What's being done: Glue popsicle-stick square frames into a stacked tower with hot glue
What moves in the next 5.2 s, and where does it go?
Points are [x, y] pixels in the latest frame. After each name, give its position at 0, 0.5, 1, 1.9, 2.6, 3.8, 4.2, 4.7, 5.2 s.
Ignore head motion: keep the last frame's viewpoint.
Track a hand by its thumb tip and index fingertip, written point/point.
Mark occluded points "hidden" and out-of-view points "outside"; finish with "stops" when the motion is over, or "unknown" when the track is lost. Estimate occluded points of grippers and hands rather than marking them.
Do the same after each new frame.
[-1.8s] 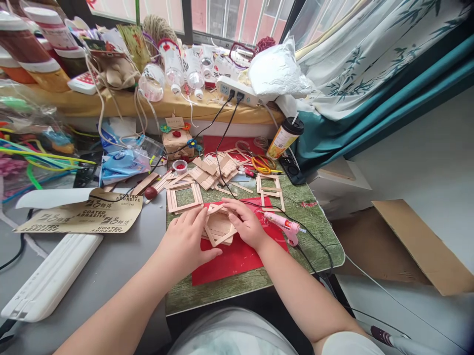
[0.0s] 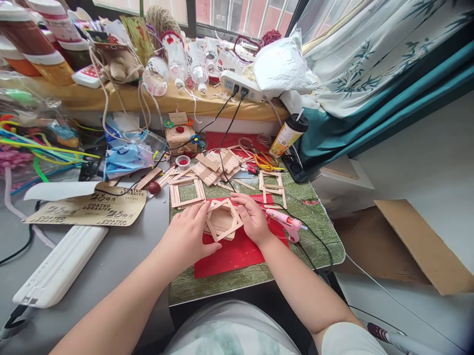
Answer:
left hand: [216, 241]/[213, 203] [207, 234]/[208, 205] [203, 223]/[207, 214] [203, 227]/[205, 217] [201, 228]/[200, 220] [221, 237]/[224, 203] stops
right hand: [239, 206]/[230, 200] [243, 230]/[240, 219] [243, 225]/[238, 215] [247, 222]/[241, 212] [243, 226]/[239, 209] [221, 242]/[226, 206] [222, 242]/[224, 211] [222, 241]/[217, 219] [224, 239]/[232, 202]

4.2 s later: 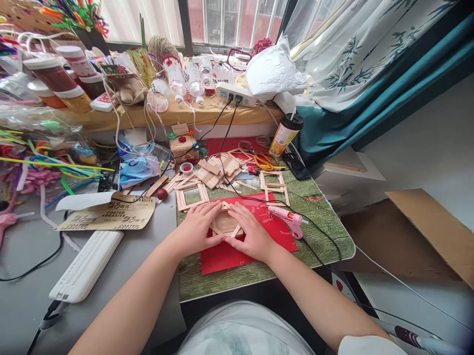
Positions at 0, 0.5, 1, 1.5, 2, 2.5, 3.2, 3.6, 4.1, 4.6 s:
left hand: [224, 235]/[225, 205] [225, 236]/[225, 206] [226, 236]/[224, 205] [226, 237]/[225, 205] [226, 238]/[225, 206] [225, 237]/[225, 204] [195, 205]/[196, 199] [194, 207]/[196, 206] stops
right hand: [226, 240]/[226, 210] [227, 239]/[220, 219] [228, 237]/[233, 202] [262, 195]/[256, 183] [225, 212]/[225, 214] [261, 167]/[258, 174] [261, 191]/[256, 190] [215, 238]/[216, 205] [211, 232]/[216, 204] [210, 232]/[215, 203]

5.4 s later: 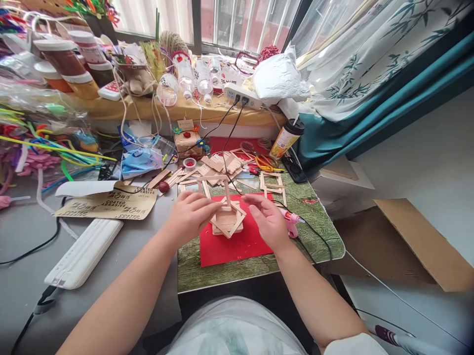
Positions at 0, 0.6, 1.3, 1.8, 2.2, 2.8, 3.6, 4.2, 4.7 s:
square popsicle-stick frame: [218, 194] [241, 200] [235, 204] [234, 213] [228, 214] stops
left hand: [214, 210]/[222, 206] [220, 221]/[231, 213] [216, 201]/[216, 202] [219, 233]/[219, 194] [221, 231]/[223, 198] [221, 233]/[222, 201] stops
right hand: [249, 206]/[245, 196] [248, 212]/[246, 209] [244, 212]/[242, 211] [244, 202]/[242, 200] [241, 207]/[241, 197] [236, 235]/[236, 200] stops

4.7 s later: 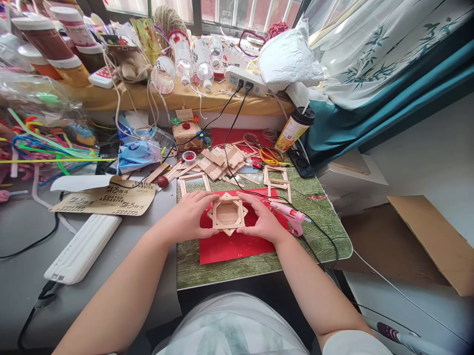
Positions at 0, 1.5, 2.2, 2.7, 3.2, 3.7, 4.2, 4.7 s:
pink hot glue gun: [291, 215] [291, 215] [291, 215] [291, 215] [291, 215] [291, 216] [311, 218] [269, 214]
right hand: [237, 232]/[238, 195] [237, 233]/[239, 193] [236, 232]/[236, 194] [238, 233]/[240, 194] [302, 236]/[321, 233] [284, 222]/[282, 213] [296, 217]/[294, 214] [260, 220]/[256, 207]

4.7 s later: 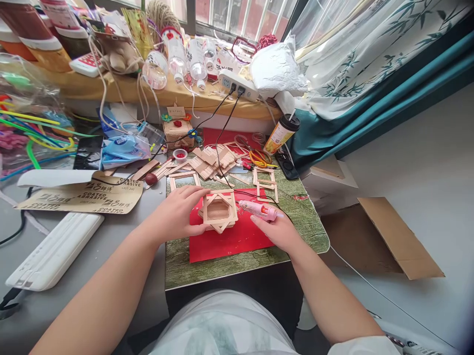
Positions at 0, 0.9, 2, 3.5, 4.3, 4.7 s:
square popsicle-stick frame: [220, 207] [220, 208] [220, 202] [218, 191] [218, 192] [223, 210]
pink hot glue gun: [260, 210] [257, 210] [267, 200] [232, 226] [250, 219] [277, 212]
left hand: [211, 224]/[213, 192] [212, 225]/[214, 193] [210, 220]/[211, 188] [210, 213]/[204, 178] [207, 213]/[203, 176] [213, 228]/[216, 192]
right hand: [251, 217]/[247, 205] [245, 214]/[240, 206] [256, 205]/[253, 196] [224, 231]/[212, 219] [241, 225]/[234, 217] [270, 214]/[274, 220]

